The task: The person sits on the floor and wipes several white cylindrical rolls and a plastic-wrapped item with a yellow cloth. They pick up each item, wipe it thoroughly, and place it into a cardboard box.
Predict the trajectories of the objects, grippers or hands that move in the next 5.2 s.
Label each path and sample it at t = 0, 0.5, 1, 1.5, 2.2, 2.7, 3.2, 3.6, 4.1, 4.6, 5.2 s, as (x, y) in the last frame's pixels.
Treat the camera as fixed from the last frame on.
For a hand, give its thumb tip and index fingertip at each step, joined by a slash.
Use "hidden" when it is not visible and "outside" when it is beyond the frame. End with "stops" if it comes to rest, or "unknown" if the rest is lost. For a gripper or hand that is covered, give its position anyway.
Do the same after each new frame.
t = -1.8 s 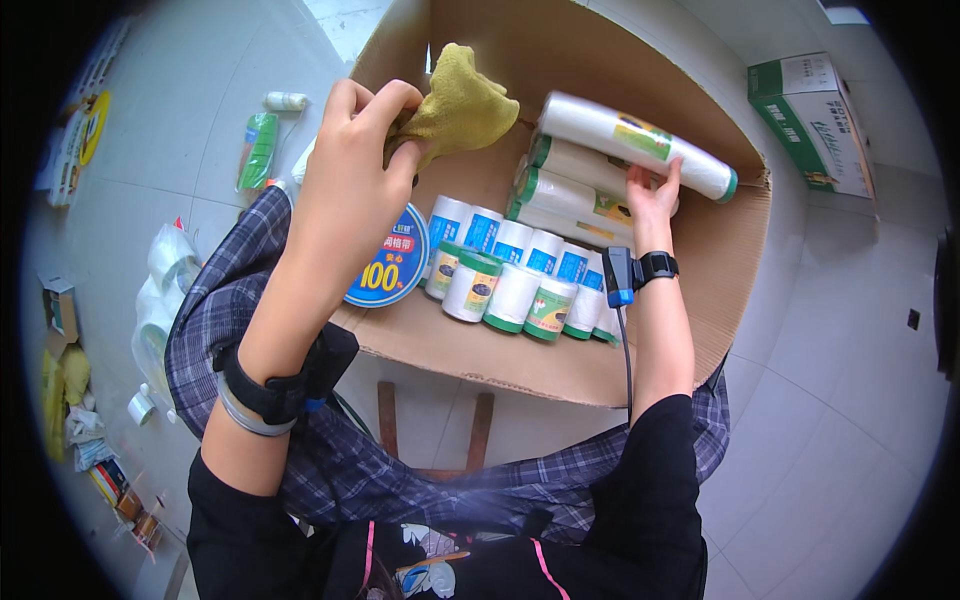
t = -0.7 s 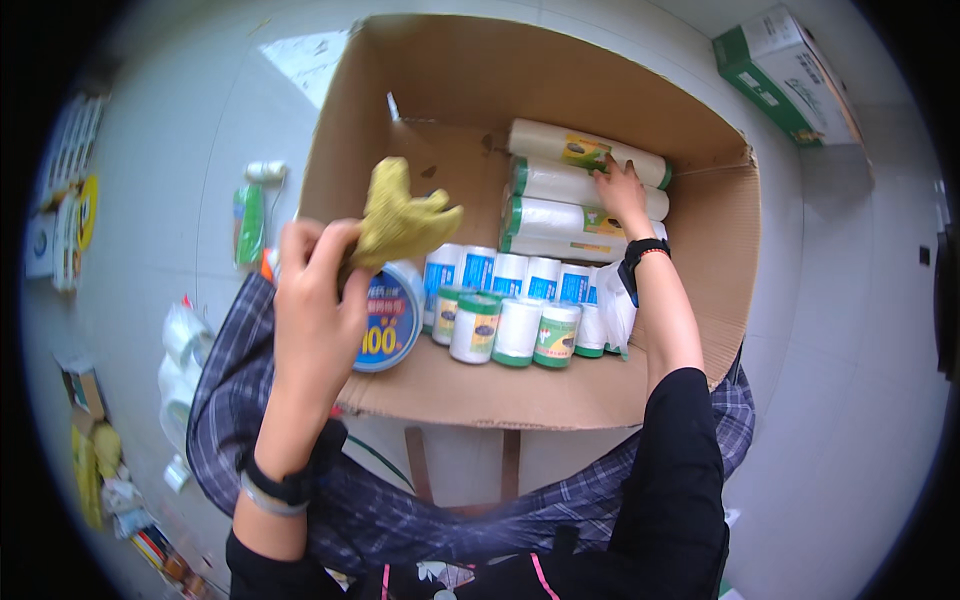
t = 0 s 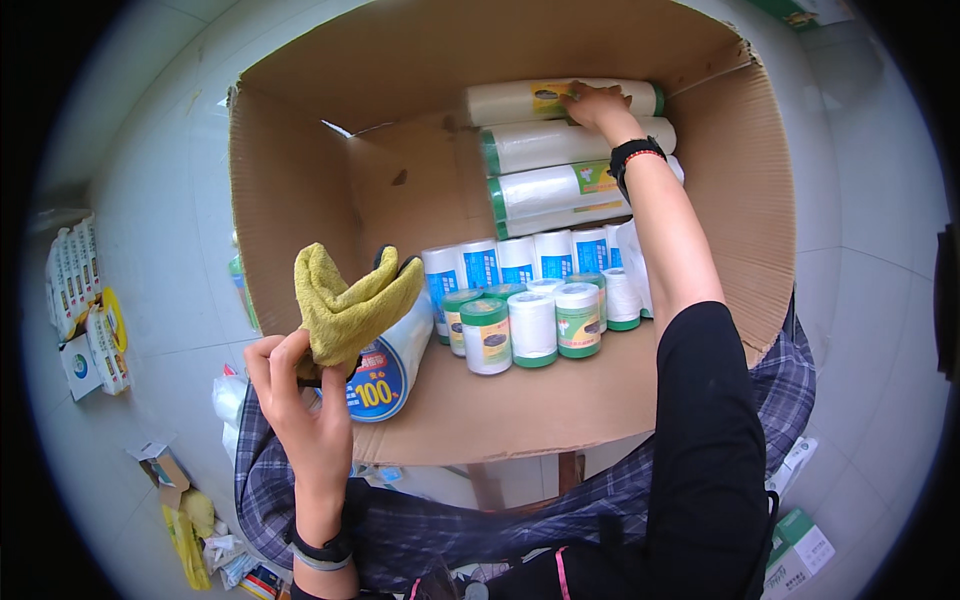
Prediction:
yellow cloth with dark edge: (351, 303) (350, 294) (354, 302) (320, 283) (555, 344) (595, 331) (512, 410) (528, 412) (559, 419) stops
long loose white film roll with green end: hidden hidden hidden (276, 279) (276, 279) (276, 279) (276, 279) (276, 279) (276, 279) (267, 279) (249, 326)
left hand: (331, 362)/(310, 333) (333, 359)/(308, 332) (338, 361)/(313, 336) (327, 336)/(296, 313) (509, 406)/(489, 347) (378, 318)/(369, 286) (159, 368)/(149, 352) (288, 342)/(283, 328) (305, 282)/(294, 265) (310, 274)/(287, 261) (312, 316)/(293, 301)
right hand: (562, 98)/(576, 83) (516, 181)/(511, 133) (509, 199)/(489, 161) (491, 252)/(479, 203) (585, 350)/(572, 296) (632, 318)/(608, 281) (541, 408)/(516, 397) (561, 422)/(528, 410) (586, 445)/(555, 425) (580, 435)/(547, 422) (582, 430)/(548, 418)

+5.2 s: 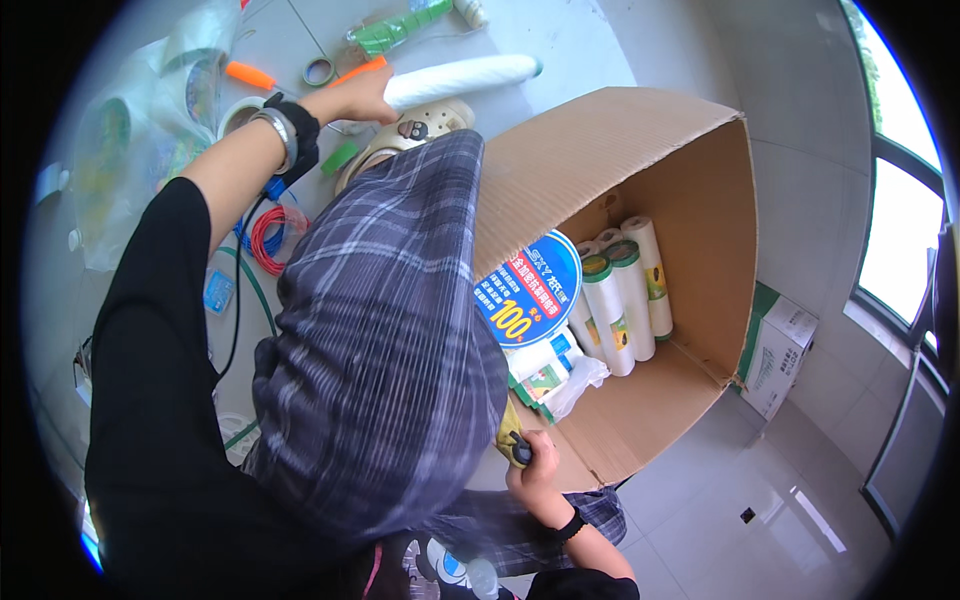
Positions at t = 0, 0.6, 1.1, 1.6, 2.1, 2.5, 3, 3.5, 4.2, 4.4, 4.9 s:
yellow cloth with dark edge: (513, 435) (521, 409) (654, 475) (681, 486) (694, 486) (717, 450) (716, 445) (731, 451) (723, 466) (720, 457) (720, 455)
long loose white film roll with green end: (453, 79) hidden outside (735, 556) (743, 544) (758, 553) (745, 540) (736, 549) (731, 541) stops
right hand: (516, 454)/(520, 433) (531, 426)/(539, 408) (672, 485)/(684, 460) (720, 503)/(724, 450) (737, 499)/(742, 446) (735, 464)/(736, 440) (685, 451)/(723, 450) (710, 452)/(744, 454) (728, 475)/(743, 470) (727, 473)/(736, 456) (731, 473)/(741, 452)

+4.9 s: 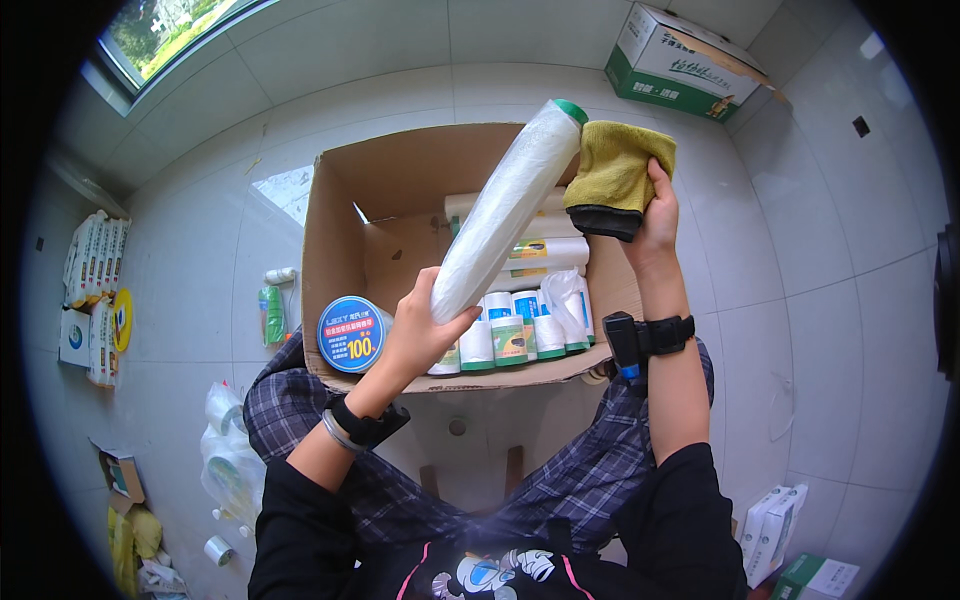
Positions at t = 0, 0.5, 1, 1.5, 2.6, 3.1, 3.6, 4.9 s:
yellow cloth with dark edge: (617, 177) (592, 182) (531, 229) (500, 254) (510, 248) (504, 254) (478, 256) (499, 246)
long loose white film roll with green end: (506, 211) (486, 205) (496, 234) (461, 269) (461, 282) (469, 303) (473, 321) (471, 331)
left hand: (479, 311)/(451, 275) (455, 281)/(445, 271) (493, 310)/(471, 290) (419, 234)/(423, 238) (424, 250)/(425, 257) (441, 255)/(449, 255) (455, 266)/(465, 251) (480, 294)/(468, 261)
right hand: (653, 160)/(624, 144) (620, 168)/(592, 156) (510, 235)/(510, 219) (473, 279)/(478, 251) (491, 264)/(496, 238) (482, 277)/(487, 248) (496, 269)/(473, 234) (507, 261)/(501, 234)

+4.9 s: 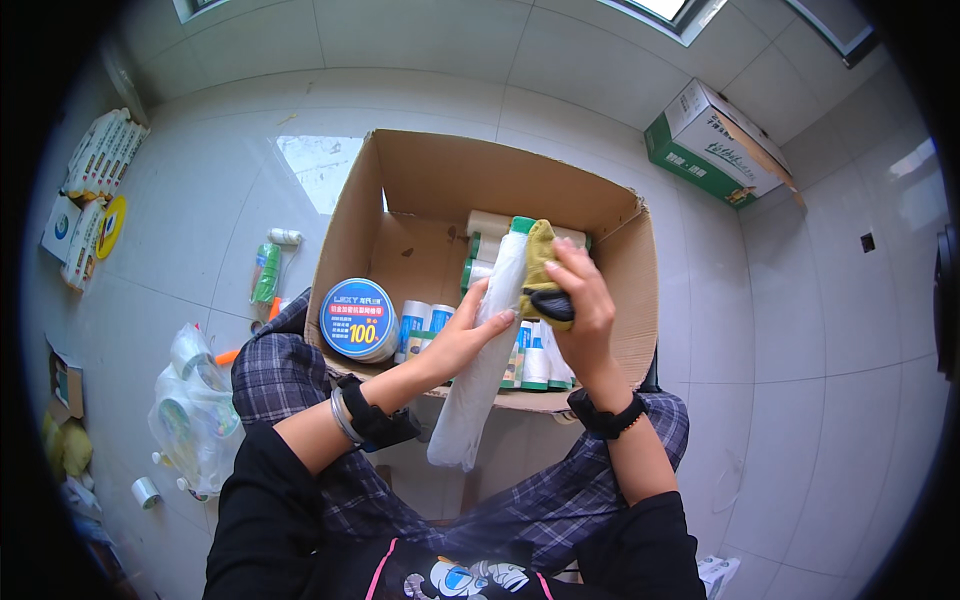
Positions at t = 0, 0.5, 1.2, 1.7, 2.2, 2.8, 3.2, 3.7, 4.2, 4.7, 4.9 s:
yellow cloth with dark edge: (543, 274) (511, 290) (543, 280) (513, 292) (476, 338) (529, 310) (472, 359) (525, 302) (504, 311) (511, 306) (518, 310)
long loose white film roll with green end: (486, 345) (474, 337) (486, 342) (482, 324) (471, 274) (470, 279) (429, 256) (447, 282) (466, 291) stops
left hand: (507, 313)/(498, 279) (502, 309)/(496, 274) (502, 298)/(498, 276) (489, 285)/(493, 259) (463, 238)/(463, 211) (446, 223)/(465, 210) (390, 198)/(410, 192) (412, 203)/(446, 212) (459, 242)/(434, 218) (495, 277)/(452, 221) (465, 251)/(466, 227)
right hand: (544, 290)/(551, 265) (522, 305)/(516, 278) (552, 291)/(554, 266) (518, 308)/(522, 259) (488, 350)/(468, 322) (528, 305)/(525, 273) (478, 377)/(460, 346) (523, 300)/(522, 284) (484, 322)/(495, 299) (495, 312)/(505, 294) (523, 287)/(519, 279)

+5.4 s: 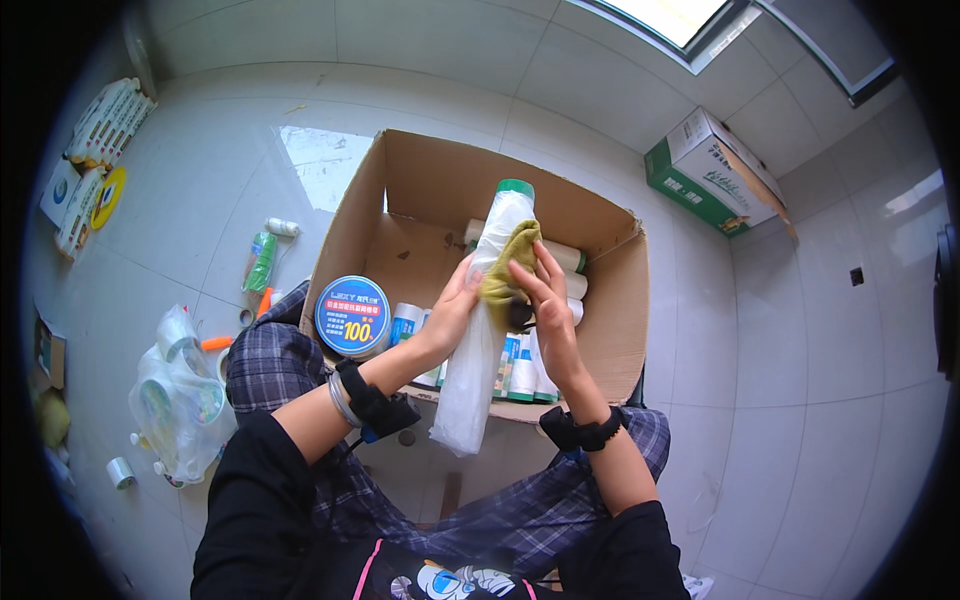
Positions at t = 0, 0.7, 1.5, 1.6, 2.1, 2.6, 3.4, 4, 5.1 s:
yellow cloth with dark edge: (510, 274) (509, 280) (505, 271) (503, 272) (537, 258) (535, 270) (519, 287) (469, 344) (505, 325)
long loose white film roll with green end: (483, 318) (482, 308) (478, 295) (477, 295) (479, 315) (483, 327) (479, 293) (405, 240) (420, 209)
left hand: (478, 269)/(489, 254) (480, 271)/(479, 243) (485, 274)/(468, 234) (486, 273)/(467, 234) (496, 276)/(480, 241) (508, 314)/(494, 254) (470, 257)/(476, 239) (371, 193)/(360, 176) (409, 191)/(380, 154)
right hand: (518, 300)/(530, 258) (519, 261)/(534, 234) (510, 270)/(523, 236) (509, 270)/(521, 237) (551, 251)/(558, 218) (530, 254)/(569, 223) (542, 250)/(511, 240) (454, 324)/(432, 305) (499, 293)/(488, 297)

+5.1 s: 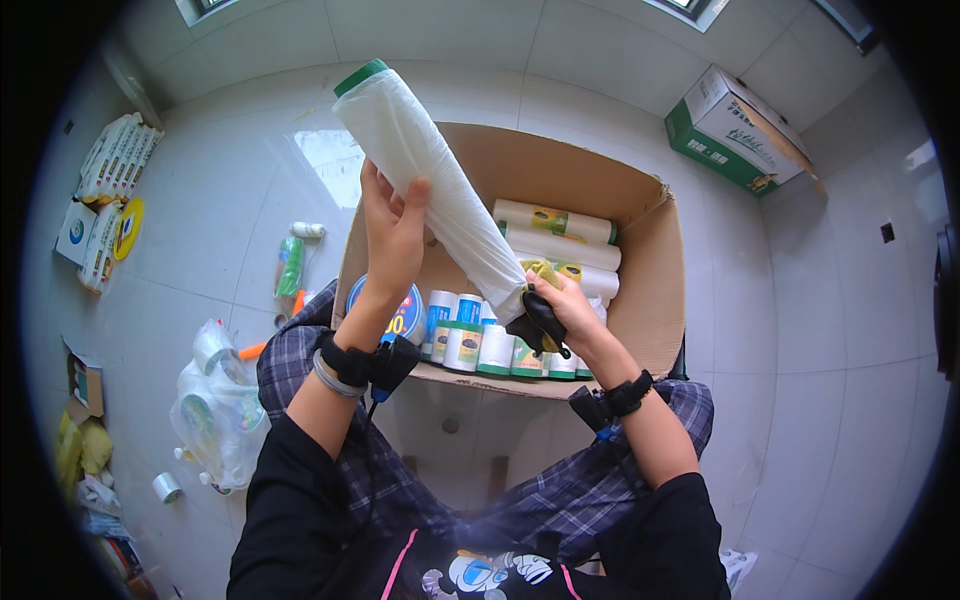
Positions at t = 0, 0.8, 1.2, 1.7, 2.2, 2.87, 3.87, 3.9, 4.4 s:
yellow cloth with dark edge: (540, 304) (622, 207) (595, 221) (599, 221) (617, 226) (588, 224) (594, 233) (597, 233) (558, 239)
long loose white film roll with green end: (438, 195) (496, 233) (485, 240) (476, 235) (461, 223) (452, 221) (455, 178) (459, 173) (430, 191)
left hand: (424, 177)/(391, 145) (489, 248)/(527, 211) (482, 257)/(527, 227) (482, 256)/(532, 228) (485, 244)/(533, 219) (484, 247)/(533, 223) (471, 217)/(389, 164) (468, 213)/(383, 164) (469, 202)/(476, 193)
right hand: (531, 272)/(521, 277) (658, 218)/(619, 189) (602, 218)/(590, 195) (609, 218)/(600, 203) (648, 207)/(627, 202) (614, 220)/(586, 191) (591, 219)/(587, 204) (595, 218)/(589, 205) (543, 249)/(556, 208)

